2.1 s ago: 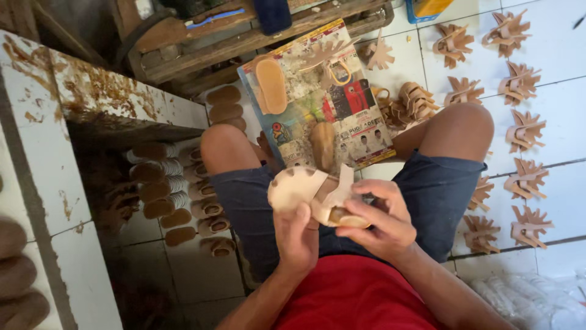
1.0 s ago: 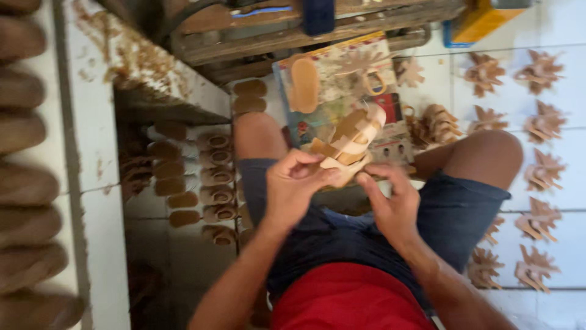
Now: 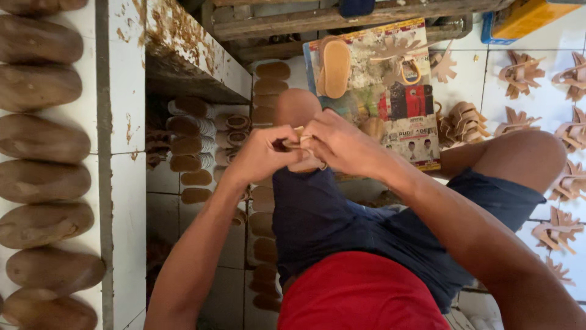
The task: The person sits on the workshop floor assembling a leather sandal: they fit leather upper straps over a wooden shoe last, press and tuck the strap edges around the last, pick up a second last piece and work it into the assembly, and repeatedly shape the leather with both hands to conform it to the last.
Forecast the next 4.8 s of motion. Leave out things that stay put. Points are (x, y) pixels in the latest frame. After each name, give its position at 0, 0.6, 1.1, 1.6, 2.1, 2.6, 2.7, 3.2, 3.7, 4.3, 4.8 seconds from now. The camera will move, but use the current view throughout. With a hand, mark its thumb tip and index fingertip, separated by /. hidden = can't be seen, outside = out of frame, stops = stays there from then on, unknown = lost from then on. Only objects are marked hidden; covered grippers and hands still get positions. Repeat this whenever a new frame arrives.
strapped leather sandal on a wooden last: (305, 151) (307, 149) (331, 145) (324, 164) (327, 164) (347, 144) (343, 140) (351, 143) (353, 162) (325, 158) (321, 165)
left hand: (304, 154)/(295, 151) (305, 152)/(300, 147) (325, 170)/(317, 136) (312, 187)/(304, 178) (311, 189)/(300, 180) (316, 164)/(324, 169) (310, 171)/(340, 168) (316, 169)/(358, 157) (320, 172)/(365, 174) (315, 180)/(302, 171) (313, 184)/(306, 175)
right hand: (312, 146)/(309, 141) (313, 142)/(315, 137) (325, 161)/(336, 104) (321, 165)/(313, 139) (312, 149)/(310, 142) (345, 112)/(338, 105) (331, 107)/(331, 119) (338, 110)/(333, 118) (342, 141)/(361, 136) (321, 150)/(311, 137) (321, 159)/(313, 154)

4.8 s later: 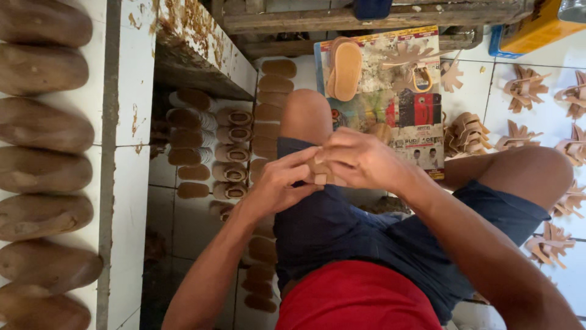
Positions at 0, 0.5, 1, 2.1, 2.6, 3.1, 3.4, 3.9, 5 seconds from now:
strapped leather sandal on a wooden last: (328, 170) (338, 174) (339, 135) (348, 133) (331, 140) (332, 144) (337, 151) (335, 162) (359, 156)
left hand: (318, 187)/(313, 178) (321, 189)/(312, 181) (332, 169)/(308, 154) (322, 142)/(311, 104) (304, 126)/(341, 117) (306, 131)/(342, 120) (315, 135)/(353, 130) (317, 147)/(354, 144) (343, 155)/(348, 125)
right hand: (329, 164)/(321, 159) (321, 166)/(310, 149) (386, 133)/(397, 99) (364, 170)/(375, 128) (380, 165)/(377, 147) (372, 171)/(372, 152) (363, 182)/(369, 141) (359, 191)/(360, 151) (367, 178)/(370, 137)

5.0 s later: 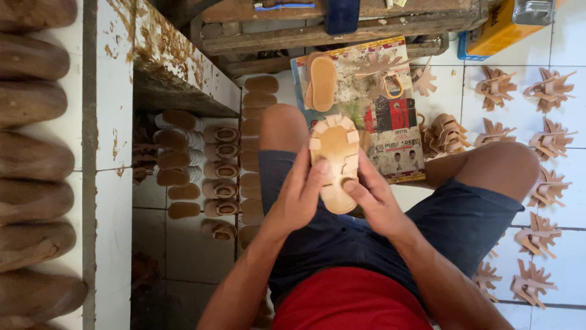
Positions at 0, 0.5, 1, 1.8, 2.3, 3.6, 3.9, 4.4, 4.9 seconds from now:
strapped leather sandal on a wooden last: (335, 163) (321, 154) (295, 153) (296, 162) (299, 158) (195, 244) (204, 247) (218, 250) (218, 250)
wooden shoe last: (364, 142) (364, 142) (364, 142) (364, 142) (364, 142) (364, 142) (364, 142) (358, 152) (387, 154)
left hand: (319, 163)/(322, 134) (304, 148)/(309, 122) (287, 143)/(290, 127) (305, 169)/(299, 140) (309, 162)/(303, 131) (166, 239)/(172, 236) (191, 230)/(189, 233) (222, 137)/(202, 123) (340, 68)/(313, 48)
right hand: (345, 183)/(346, 144) (333, 150)/(325, 122) (305, 142)/(297, 120) (314, 153)/(304, 130) (320, 147)/(319, 141) (370, 153)/(371, 165) (372, 154)/(376, 154) (343, 156)/(362, 140) (415, 151)/(384, 141)

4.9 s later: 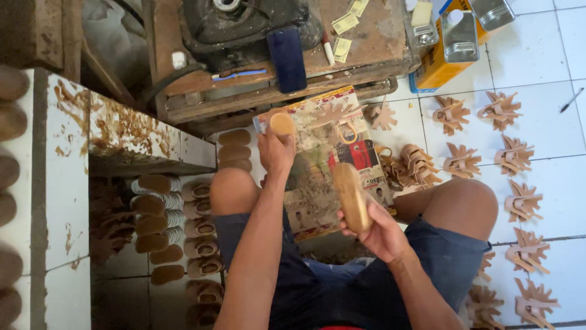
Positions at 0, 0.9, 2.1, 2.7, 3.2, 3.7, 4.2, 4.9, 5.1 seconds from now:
wooden shoe last: (352, 197) (325, 187) (338, 185) (322, 191) (287, 219) (314, 198) (337, 211) (326, 221) (333, 221)
fan-shaped leather sandal upper: (337, 120) (337, 120) (337, 120) (337, 120) (346, 125) hidden hidden (319, 205) (320, 198)
tan insole: (282, 128) (307, 187) (311, 164) (300, 173) (278, 220) (293, 179) (314, 189) hidden hidden
left hand: (294, 124)/(266, 110) (341, 217)/(302, 182) (352, 248)/(301, 156) (335, 245)/(289, 169) (281, 236)/(261, 198) (322, 242)/(280, 174) (348, 264)/(308, 178) (325, 225)/(301, 183) (320, 227)/(318, 185)
right hand: (370, 197)/(343, 187) (335, 223)/(345, 187) (355, 224)/(377, 198) (338, 229)/(347, 198) (337, 141)/(338, 134) (334, 236)/(342, 202) (350, 239)/(366, 215) (338, 253)/(344, 242) (334, 248)/(348, 245)

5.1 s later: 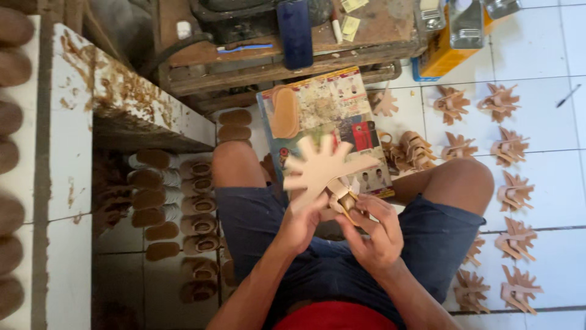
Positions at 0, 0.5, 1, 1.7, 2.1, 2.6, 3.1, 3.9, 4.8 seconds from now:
wooden shoe last: (335, 194) (344, 208) (346, 234) (339, 301) (340, 329) (338, 324) stops
fan-shaped leather sandal upper: (323, 171) (337, 172) (347, 202) (341, 264) (342, 296) (339, 290) (339, 288) (337, 280) (333, 282)
left hand: (324, 195)/(322, 157) (346, 213)/(328, 154) (351, 246)/(344, 183) (347, 320)/(338, 245) outside/(337, 267) outside/(345, 278) (336, 306)/(334, 275) (334, 302)/(334, 270) (331, 307)/(328, 275)
right hand: (338, 216)/(352, 210) (354, 208)/(353, 201) (368, 215)/(411, 185) (350, 275)/(348, 263) (350, 309)/(352, 288) (345, 308)/(339, 282) (346, 304)/(338, 280) (344, 301)/(339, 279) (343, 308)/(326, 271)

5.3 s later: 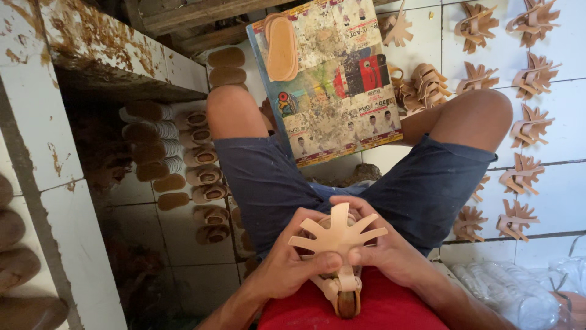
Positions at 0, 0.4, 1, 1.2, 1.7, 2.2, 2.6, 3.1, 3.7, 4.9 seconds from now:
wooden shoe last: (343, 268) (334, 268) (329, 270) (325, 272) (329, 281) (347, 273) (362, 268) (353, 256) (344, 243) (369, 271)
fan-shaped leather sandal upper: (339, 240) (326, 245) (313, 250) (308, 253) (321, 275) (345, 238) (371, 240) (364, 225) (349, 209) (382, 260)
tan insole: hidden hidden (323, 223) (316, 225) (326, 248) hidden hidden hidden hidden (383, 230)
left hand: (334, 257)/(329, 226) (321, 259)/(313, 225) (306, 262)/(300, 226) (304, 267)/(297, 225) (318, 295)/(315, 239) (342, 256)/(344, 218) (351, 251)/(343, 238) (324, 221)/(334, 221) (318, 208)/(333, 201) (346, 252)/(373, 195)
right hand: (353, 254)/(335, 205) (352, 248)/(346, 238) (346, 242)/(339, 243) (341, 247)/(335, 247) (351, 270)/(280, 213) (350, 252)/(335, 222) (385, 251)/(366, 220) (374, 232)/(360, 202) (354, 219)/(346, 190) (400, 273)/(373, 239)

